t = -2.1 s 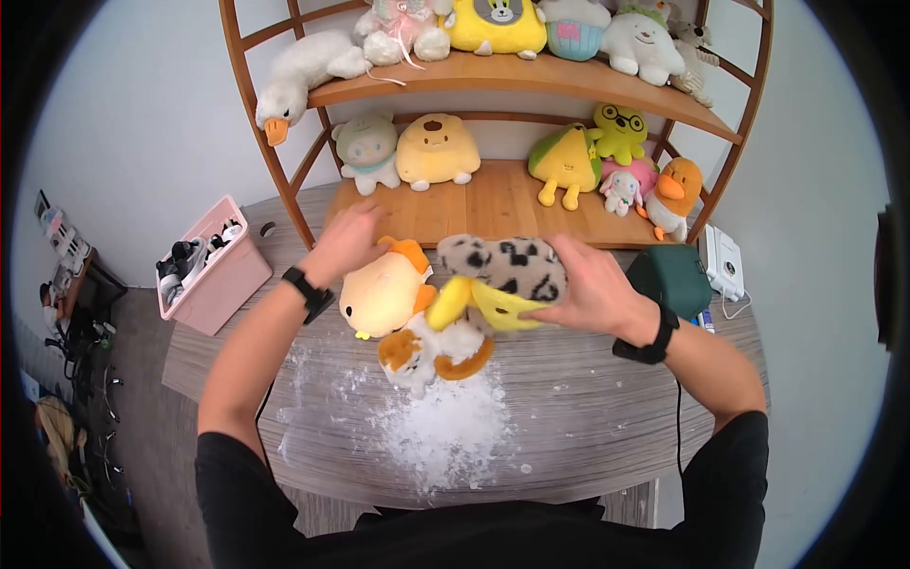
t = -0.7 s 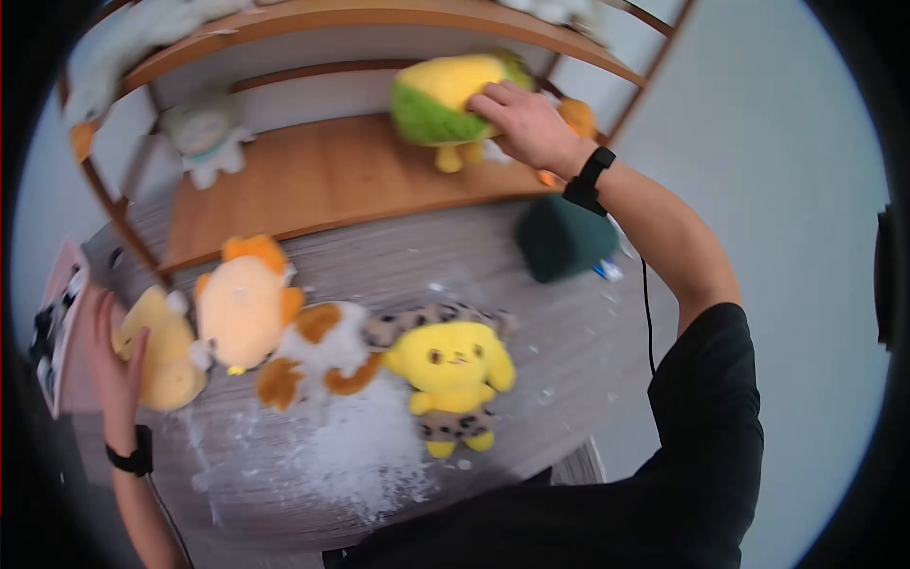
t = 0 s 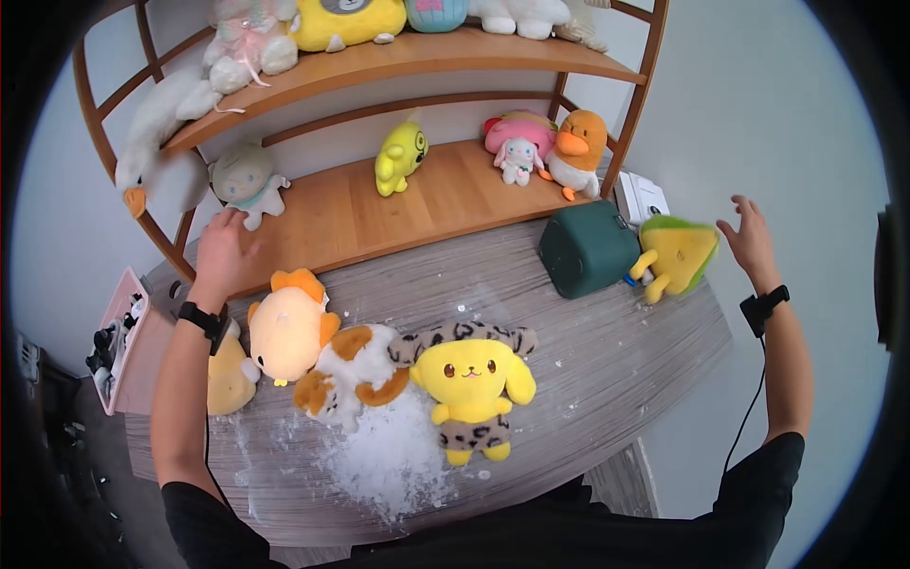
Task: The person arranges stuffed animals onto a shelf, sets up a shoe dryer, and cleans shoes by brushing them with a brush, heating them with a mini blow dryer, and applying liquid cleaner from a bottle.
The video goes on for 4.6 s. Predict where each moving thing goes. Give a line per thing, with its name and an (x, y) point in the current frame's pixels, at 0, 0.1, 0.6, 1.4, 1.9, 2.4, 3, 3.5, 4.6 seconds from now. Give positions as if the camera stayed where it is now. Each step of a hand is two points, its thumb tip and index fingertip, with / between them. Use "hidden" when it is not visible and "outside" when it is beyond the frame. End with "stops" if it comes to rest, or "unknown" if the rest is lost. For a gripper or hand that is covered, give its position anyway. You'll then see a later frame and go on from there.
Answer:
yellow and green triangular plush: (675, 256) (670, 244) (701, 324) stops
pale green and white plush: (247, 182) (247, 182) (257, 184) (216, 419) (251, 442) stops
orange and white duck plush: (576, 154) (576, 154) (571, 161) (648, 317) (608, 340) stops
lime green plush with glasses: (401, 155) (401, 155) (401, 155) (401, 155) (401, 155) (388, 155) (420, 264) (420, 279) (420, 279)
small white bunny plush: (518, 159) (518, 159) (518, 159) (518, 159) (518, 159) (516, 162) (494, 169) (755, 172) (650, 310)
left hand: (251, 245)/(242, 215) (241, 229)/(232, 193) (245, 202)/(229, 164) (195, 429)/(171, 375) (218, 386)/(189, 340) (395, 185)/(396, 139) (389, 289)/(410, 236) (278, 313)/(272, 276) (253, 398)/(240, 369)
right hand: (725, 221)/(737, 199) (687, 206)/(696, 188) (587, 159)/(578, 115) (683, 320)/(684, 272) (672, 329)/(689, 296) (512, 157)/(512, 112) (489, 150)/(497, 141) (772, 147)/(782, 156) (523, 164)/(517, 118)

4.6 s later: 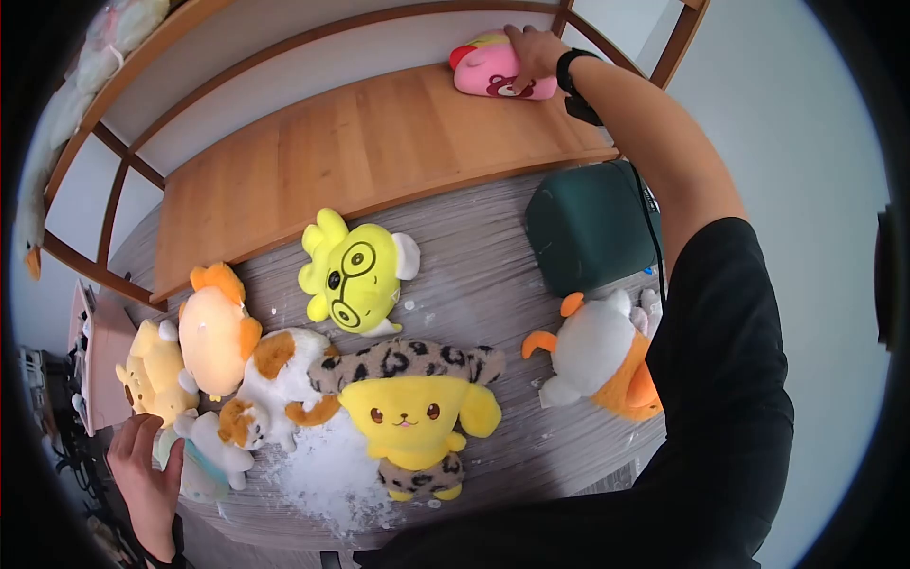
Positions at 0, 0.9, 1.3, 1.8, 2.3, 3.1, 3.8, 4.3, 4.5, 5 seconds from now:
yellow dog plush with leopard hat: (408, 418) (408, 418) (408, 418) (408, 418) (408, 418) (408, 418) (408, 418) (418, 402) (366, 365) (327, 416)
pink burger plush: (502, 68) (592, 434) (476, 299) (476, 299) (447, 265) (653, 218) (686, 252) stops
left hand: (174, 450)/(153, 426) (276, 553)/(256, 542) outside (310, 560)/(292, 551) (302, 555)/(286, 549) (290, 558)/(275, 552) (244, 526)/(211, 515) (370, 490)/(332, 440) (398, 487)/(328, 414) (182, 495)/(151, 476)
right hand: (513, 95)/(507, 34) (606, 505)/(675, 430) (558, 563)/outside (537, 479)/(553, 460) (476, 315)/(464, 220) (689, 209)/(677, 212) (676, 373)/(694, 335) (429, 484)/(470, 421) (391, 473)/(424, 404) (668, 415)/(726, 369)

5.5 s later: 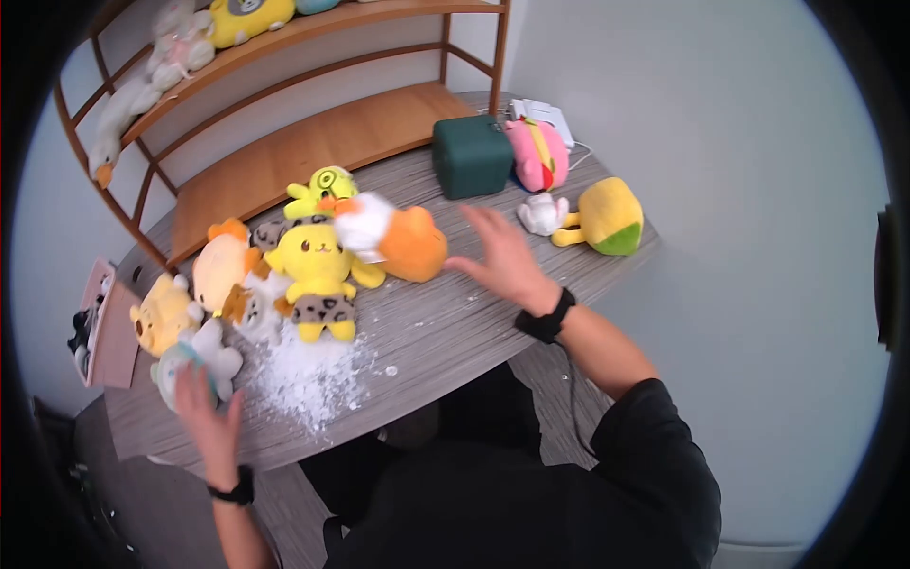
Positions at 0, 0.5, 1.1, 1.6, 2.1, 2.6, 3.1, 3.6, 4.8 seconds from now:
yellow and green triangular plush: (607, 216) (548, 229) (462, 279) (534, 244) (623, 190) stops
pale green and white plush: (198, 366) (207, 356) (204, 355) (204, 355) (204, 355) (203, 353) (173, 369) (134, 391) (140, 386)
orange and white duck plush: (392, 236) (395, 202) stops
brown and white cat plush: (257, 306) (257, 306) (257, 306) (257, 306) (257, 306) (257, 306) (257, 306) (257, 306) (86, 261)
left hand: (232, 399)/(198, 366) (230, 412)/(182, 387) (261, 436)/(234, 418) (213, 419)/(170, 390) (190, 411)/(155, 385) (206, 395)/(165, 368) (175, 397)/(138, 368) (170, 369)/(136, 346) (60, 298)/(68, 287)
right hand: (460, 255)/(479, 198) (547, 239)/(580, 201) (485, 337)/(481, 314) (544, 258)/(561, 211) (678, 213)/(680, 221) (567, 228)/(572, 223) (367, 326)/(355, 291) (377, 279)/(373, 245) (399, 337)/(389, 311)

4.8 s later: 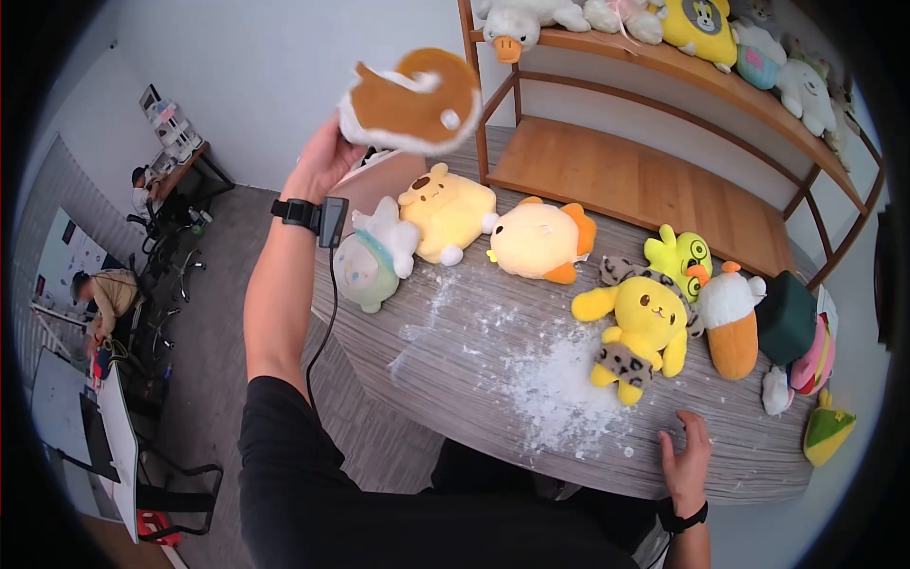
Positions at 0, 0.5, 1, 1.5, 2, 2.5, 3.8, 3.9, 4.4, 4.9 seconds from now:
yellow dog plush with leopard hat: (640, 327) (640, 327) (640, 327) (627, 280) stops
brown and white cat plush: (412, 104) (380, 123) stops
left hand: (345, 108)/(365, 108) (398, 158)/(395, 180) (561, 399)/(564, 369) (609, 359)/(624, 324) (618, 486)/(607, 480) (514, 508)/(503, 498) (510, 488)/(507, 472) (511, 486)/(507, 470) (481, 499)/(470, 482) (430, 513)/(420, 502)
right hand: (665, 438)/(680, 416) (664, 440)/(679, 418) (657, 440)/(676, 415) (671, 491)/(690, 474) (714, 368)/(751, 333) (616, 521)/(624, 526) (623, 522)/(629, 524) (625, 518)/(631, 519) (647, 523)/(651, 522) outside

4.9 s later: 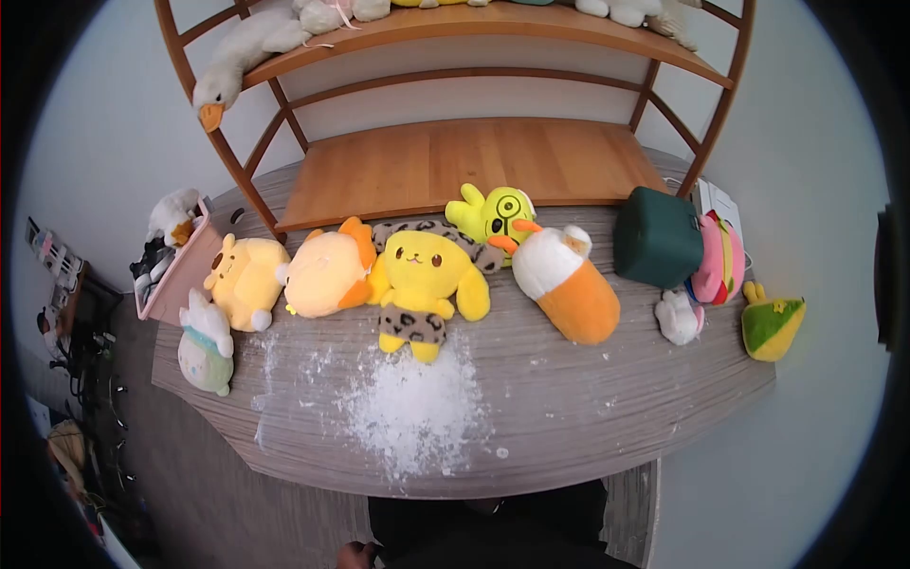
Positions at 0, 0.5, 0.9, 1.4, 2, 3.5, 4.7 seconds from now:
left hand: (380, 550)/(369, 542) (373, 532)/(368, 530) (373, 544)/(367, 543) (360, 526)/(357, 529) (363, 518)/(364, 517) (410, 498)/(407, 488) (462, 495)/(451, 484)
right hand: (589, 555)/(589, 550) (602, 532)/(601, 528) (615, 544)/(609, 541) (606, 533)/(606, 531) (604, 507)/(600, 511) (553, 468)/(552, 460) (560, 510)/(579, 508)

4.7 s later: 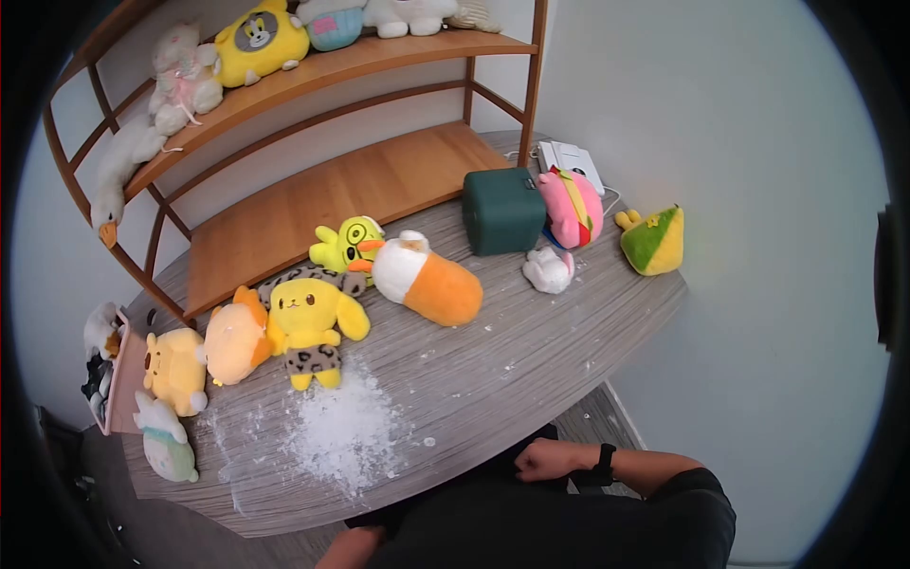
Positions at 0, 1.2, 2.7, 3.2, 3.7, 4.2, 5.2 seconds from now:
yellow and green triangular plush: (653, 240) (653, 240) (653, 240) (653, 240) (653, 233) (640, 277) (311, 255)
left hand: (414, 491)/(403, 484) (387, 474)/(370, 486) (311, 433)/(295, 426) (365, 455)/(337, 418) (363, 457)/(337, 419) (350, 429)/(322, 382) (311, 288)/(275, 243)
right hand: (515, 475)/(533, 467) (440, 457)/(460, 449) (469, 415)/(492, 412) (659, 255)/(699, 259) (640, 233)/(682, 233) (667, 303)/(667, 260) (447, 337)/(434, 298)

